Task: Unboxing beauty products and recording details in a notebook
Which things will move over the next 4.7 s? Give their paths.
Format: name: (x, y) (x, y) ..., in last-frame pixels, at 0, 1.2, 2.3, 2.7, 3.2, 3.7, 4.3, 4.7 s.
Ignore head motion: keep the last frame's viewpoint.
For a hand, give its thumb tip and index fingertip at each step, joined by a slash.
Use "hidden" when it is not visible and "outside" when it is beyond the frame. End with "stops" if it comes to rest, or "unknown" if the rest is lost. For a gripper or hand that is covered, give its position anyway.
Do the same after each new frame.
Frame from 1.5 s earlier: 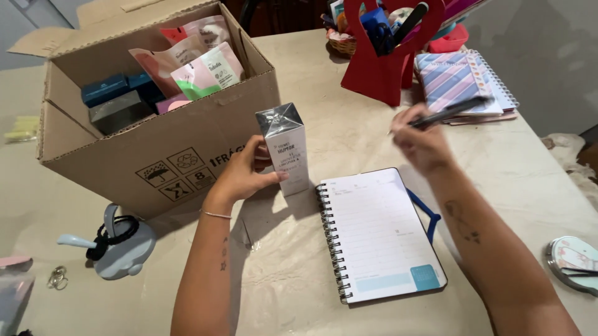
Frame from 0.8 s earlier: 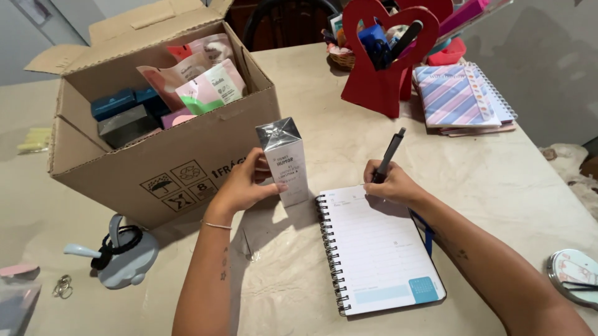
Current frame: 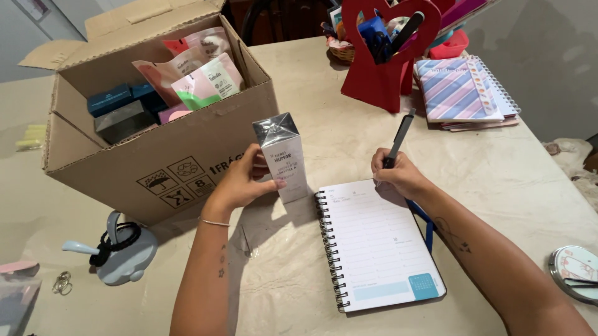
tall white Humor perfume box: (283, 159) (284, 159) (282, 158) (282, 157) (282, 157) (291, 156) (334, 176) (333, 179)
black pen: (395, 147) (352, 168) (350, 166) (383, 142) (409, 129) (407, 132) (386, 157) (388, 162)
left hand: (285, 186)/(270, 159) (283, 186)/(268, 155) (284, 185)/(269, 156) (284, 184)/(269, 153) (283, 184)/(268, 153) (274, 148)/(285, 146) (310, 153)/(321, 171) (307, 152)/(323, 172)
right hand: (374, 178)/(380, 170) (329, 195)/(332, 189) (329, 195)/(330, 190) (353, 160)/(360, 156) (379, 143)/(385, 142) (378, 142)/(383, 142) (346, 158)/(326, 166) (340, 154)/(325, 185)

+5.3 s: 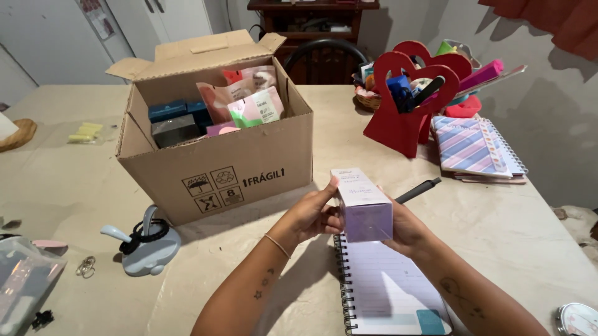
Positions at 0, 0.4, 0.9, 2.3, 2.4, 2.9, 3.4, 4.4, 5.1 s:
tall white Humor perfume box: (362, 203) (358, 204) (352, 206) (306, 181) stops
black pen: (415, 191) (410, 192) (405, 194) (397, 199) (397, 198) (397, 197) (398, 198) (408, 196) (405, 201)
left hand: (339, 179)/(346, 200) (336, 179)/(345, 202) (344, 187)/(338, 178) (303, 208)/(296, 179) stops
right hand: (371, 175)/(353, 201) (370, 180)/(350, 197) (368, 196)/(354, 195) (374, 222)/(373, 217) (373, 221)/(372, 217) (373, 223)/(372, 220) (375, 223)/(374, 219) (381, 222)/(382, 217) (381, 223)/(381, 219)

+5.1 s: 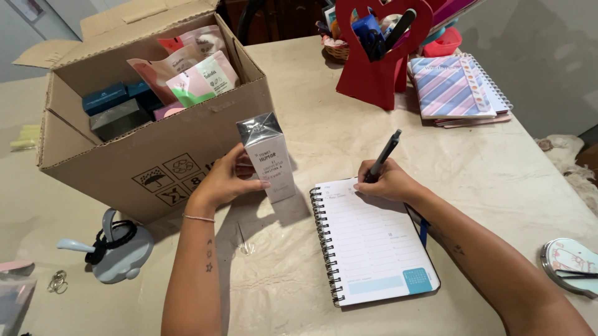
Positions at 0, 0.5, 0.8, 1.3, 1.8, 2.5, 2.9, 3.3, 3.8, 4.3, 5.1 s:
tall white Humor perfume box: (269, 159) (268, 159) (269, 158) (268, 157) (268, 157) (310, 159) (323, 169) (324, 172) (323, 175) (323, 176) (305, 139)
black pen: (381, 160) (383, 157) (383, 157) (382, 156) (382, 156) (389, 146) stops
left hand: (270, 188)/(259, 156) (270, 188)/(260, 156) (270, 189)/(259, 157) (269, 188)/(260, 156) (270, 187)/(260, 156) (296, 159)/(294, 155) (304, 155)/(313, 171) (305, 156)/(310, 168) (307, 158)/(309, 170) (309, 159)/(309, 169) (298, 173)/(280, 144)
right hand: (359, 187)/(358, 183) (360, 185)/(360, 181) (360, 185)/(361, 182) (361, 185)/(362, 183) (361, 185)/(364, 183) (363, 178)/(364, 174) stops

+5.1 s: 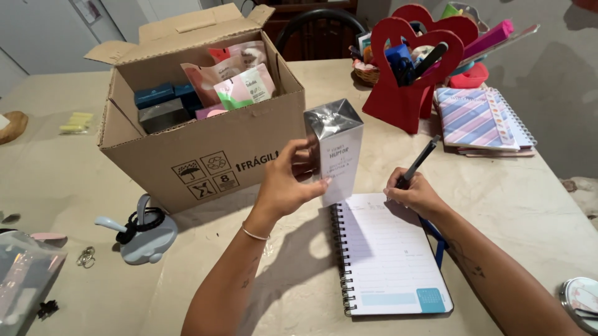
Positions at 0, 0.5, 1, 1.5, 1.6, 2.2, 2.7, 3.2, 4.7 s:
tall white Humor perfume box: (335, 152) (330, 147) (328, 147) (353, 153) (358, 161) (386, 197) (400, 127) (360, 88) (362, 94)
dark gray Homem perfume box: (163, 116) (163, 116) (163, 116) (163, 116) (163, 116) (163, 116) (163, 116) (163, 116) (175, 127)
black pen: (416, 166) (415, 166) (414, 166) (442, 187) (435, 191) (405, 247) (416, 165) (378, 98) (277, 148)
left hand: (325, 183)/(311, 155) (323, 176)/(305, 142) (322, 175)/(304, 143) (343, 188)/(332, 149) (344, 192)/(336, 151) (293, 170)/(262, 114) (215, 159)/(176, 125) (212, 159)/(182, 127) (179, 124)/(172, 109)
right hand: (386, 194)/(388, 189) (385, 194)/(387, 188) (384, 193)/(387, 188) (399, 168)/(389, 164) (396, 175)/(391, 157) (381, 200)/(390, 174) (387, 151)/(395, 136) (356, 104)/(364, 86) (264, 116)/(260, 110)

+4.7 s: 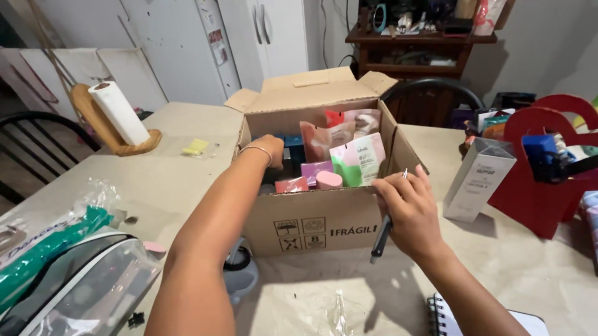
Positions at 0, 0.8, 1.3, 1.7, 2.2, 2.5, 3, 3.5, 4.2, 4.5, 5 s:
dark gray Homem perfume box: (277, 172) (281, 155) (346, 134) (463, 213) (445, 219) (395, 251) (367, 264) stops
black pen: (385, 229) (383, 229) (464, 236) (576, 298) (589, 299) (551, 322) (496, 302) (498, 310) (499, 308) (509, 309) (508, 310)
left hand: (282, 171)/(278, 155) (283, 147)/(274, 135) (326, 73)/(326, 88) (421, 184)/(420, 168) (435, 256)/(420, 218) (388, 285)/(372, 242) (359, 300)/(343, 260) (361, 306)/(348, 270) stops
right hand: (377, 192)/(375, 186) (375, 194)/(374, 186) (431, 203)/(414, 183) (504, 268)/(484, 247) (550, 269)/(486, 247) (504, 303)/(481, 308) (451, 320)/(456, 313) (451, 324)/(456, 318) (453, 324)/(456, 318) (461, 324)/(465, 319) (459, 323)/(462, 318)

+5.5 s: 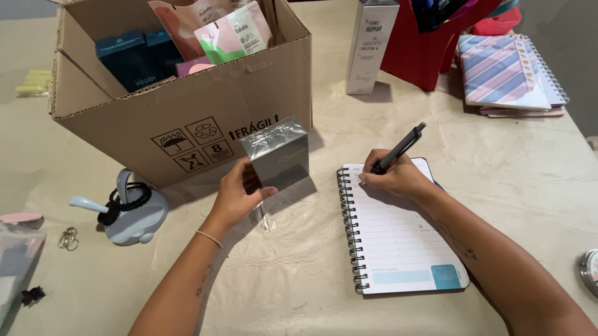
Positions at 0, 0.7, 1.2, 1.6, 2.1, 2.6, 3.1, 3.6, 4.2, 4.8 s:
dark gray Homem perfume box: (278, 156) (279, 155) (279, 155) (279, 156) (279, 155) (280, 156) (279, 156) (278, 156) (278, 157) (295, 156)
black pen: (395, 152) (397, 151) (397, 150) (396, 149) (453, 126) (411, 149) (407, 153) (406, 151) (403, 151) (424, 134)
right hand: (363, 178)/(365, 172) (365, 179)/(368, 175) (366, 179)/(368, 175) (367, 179)/(371, 175) (401, 155)/(410, 149) (376, 177)/(380, 168) (374, 179)/(376, 172) (375, 179)/(375, 173) (374, 177)/(377, 172) (381, 168)/(388, 162)

